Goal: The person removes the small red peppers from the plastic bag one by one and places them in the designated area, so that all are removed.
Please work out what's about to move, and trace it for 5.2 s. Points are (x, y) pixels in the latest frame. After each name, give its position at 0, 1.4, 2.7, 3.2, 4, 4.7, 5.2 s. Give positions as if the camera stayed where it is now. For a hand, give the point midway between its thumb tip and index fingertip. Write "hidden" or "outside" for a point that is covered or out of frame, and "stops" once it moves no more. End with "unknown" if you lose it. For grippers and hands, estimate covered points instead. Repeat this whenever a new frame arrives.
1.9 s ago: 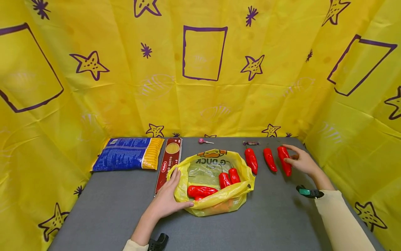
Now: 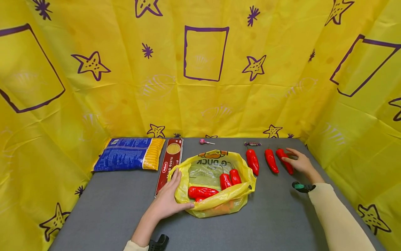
right hand: (284, 154) (288, 150) (216, 154) (199, 164) (193, 178) (192, 193) (193, 194)

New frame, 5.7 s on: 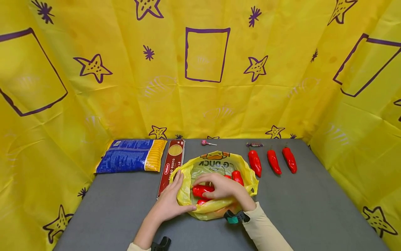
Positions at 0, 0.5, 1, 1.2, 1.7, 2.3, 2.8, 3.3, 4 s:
small red pepper: (204, 191) (210, 187) (214, 179) (217, 176) (221, 172) (229, 166) (229, 167) (256, 161) (304, 162)
right hand: (194, 193) (200, 185) (204, 174) (206, 168) (212, 162) (223, 155) (223, 155) (253, 151) (304, 153)

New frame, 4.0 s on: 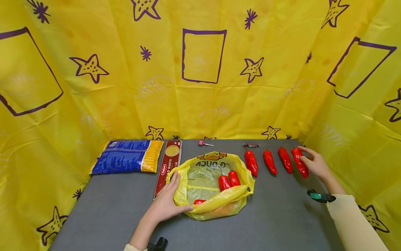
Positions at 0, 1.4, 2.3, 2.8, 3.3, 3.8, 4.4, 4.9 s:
right hand: (299, 153) (309, 154) (308, 153) (305, 145) (277, 139) (233, 150) (208, 159) (198, 170)

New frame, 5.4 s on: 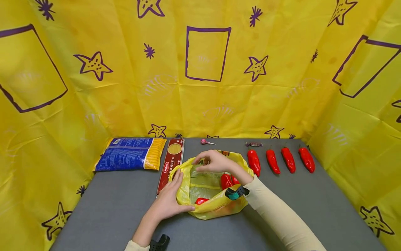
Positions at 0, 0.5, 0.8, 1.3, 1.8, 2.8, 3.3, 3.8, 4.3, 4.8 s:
small red pepper: (202, 201) (202, 201) (202, 201) (203, 202) (205, 202) (213, 190) (215, 177) (215, 168) (234, 173) (262, 176)
right hand: (192, 169) (193, 187) (195, 197) (199, 206) (199, 205) (205, 190) (204, 169) (207, 158) (230, 162) (260, 164)

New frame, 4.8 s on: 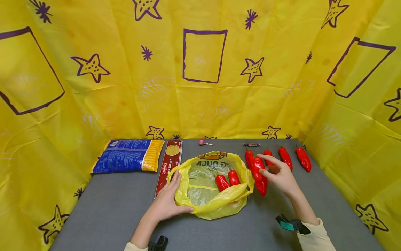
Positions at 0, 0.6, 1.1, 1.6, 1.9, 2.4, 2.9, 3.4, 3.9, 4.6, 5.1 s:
small red pepper: (259, 176) (272, 188) (272, 193) (271, 192) (270, 191) stops
right hand: (257, 164) (271, 176) (268, 181) (269, 180) (268, 179) (269, 178) (271, 177) (265, 168) (241, 158) (215, 158) (213, 174)

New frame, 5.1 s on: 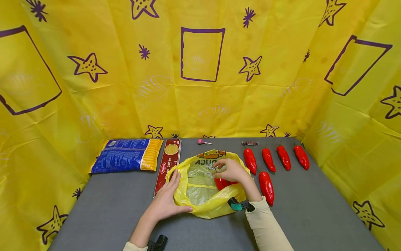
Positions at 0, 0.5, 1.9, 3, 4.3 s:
small red pepper: (221, 183) (218, 182) (219, 166) (241, 167) (288, 183)
right hand: (212, 173) (214, 184) (213, 156) (237, 156) (284, 174)

